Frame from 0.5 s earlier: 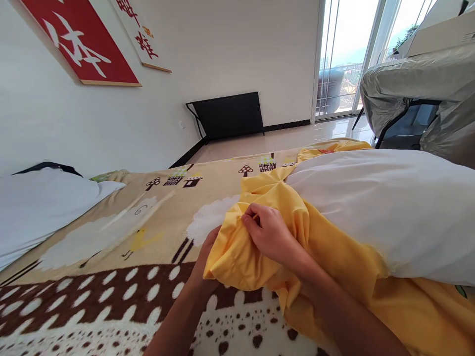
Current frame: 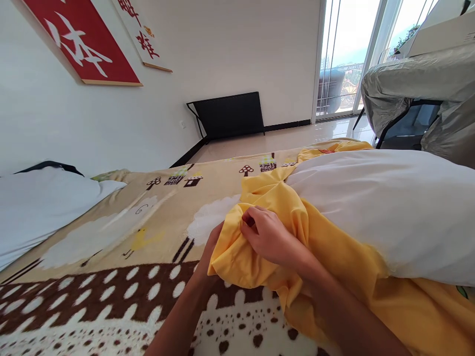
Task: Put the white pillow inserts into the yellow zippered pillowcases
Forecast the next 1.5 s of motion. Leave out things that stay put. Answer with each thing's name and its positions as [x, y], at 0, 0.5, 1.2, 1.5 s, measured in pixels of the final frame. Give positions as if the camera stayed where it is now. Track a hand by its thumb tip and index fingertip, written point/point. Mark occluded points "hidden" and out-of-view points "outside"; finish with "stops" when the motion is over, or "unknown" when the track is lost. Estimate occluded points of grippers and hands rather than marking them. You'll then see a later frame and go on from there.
right hand: [244, 225]/[246, 229] [251, 224]/[249, 230] [250, 233]/[248, 235] [246, 238]/[241, 236]

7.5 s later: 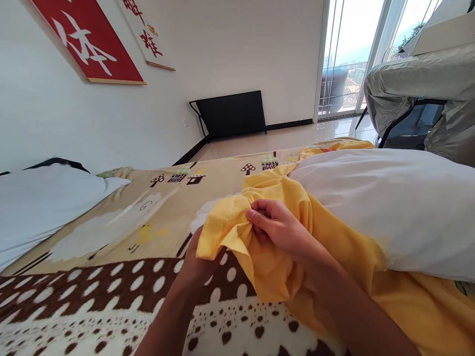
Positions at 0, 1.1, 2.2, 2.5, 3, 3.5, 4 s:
right hand: [244, 211]/[252, 221] [236, 241]/[235, 235] [233, 229]/[251, 238] [231, 222]/[248, 230] [238, 220]/[250, 225] [228, 228]/[242, 234] [238, 234]/[232, 240]

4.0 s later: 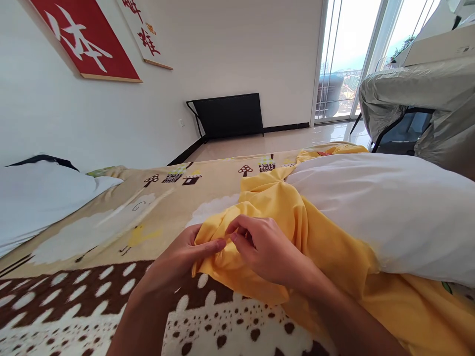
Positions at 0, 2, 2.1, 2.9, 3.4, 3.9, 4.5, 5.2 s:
yellow zippered pillowcase: [304, 237] [246, 259] [294, 227] [290, 232] [260, 257] [268, 250] [229, 249] [290, 254]
left hand: [230, 245]/[231, 235] [182, 210]/[179, 209] [183, 210]/[180, 210] [194, 232]/[190, 229] [182, 220]/[181, 218] [174, 198]/[174, 198] [198, 212]/[197, 218] unknown
right hand: [235, 236]/[229, 242] [303, 322]/[321, 328] [331, 221]/[339, 216] [297, 190]/[305, 189] [332, 308]/[313, 284] [367, 324]/[348, 304] [245, 303]/[246, 284] [367, 223]/[365, 222]

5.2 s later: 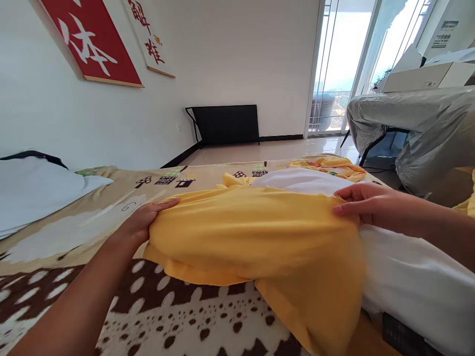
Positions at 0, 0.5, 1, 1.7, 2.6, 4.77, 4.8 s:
yellow zippered pillowcase: [271, 242] [243, 264] [248, 192] [235, 213] [226, 214] [236, 227] [237, 227]
white pillow insert: [393, 252] [373, 257] [379, 172] [349, 200] [359, 230] stops
right hand: [331, 215]/[334, 217] [312, 191]/[314, 192] [406, 82]/[410, 97] [385, 189]/[414, 205] [283, 168]/[276, 161] [318, 150]/[313, 147] [319, 147]/[314, 142]

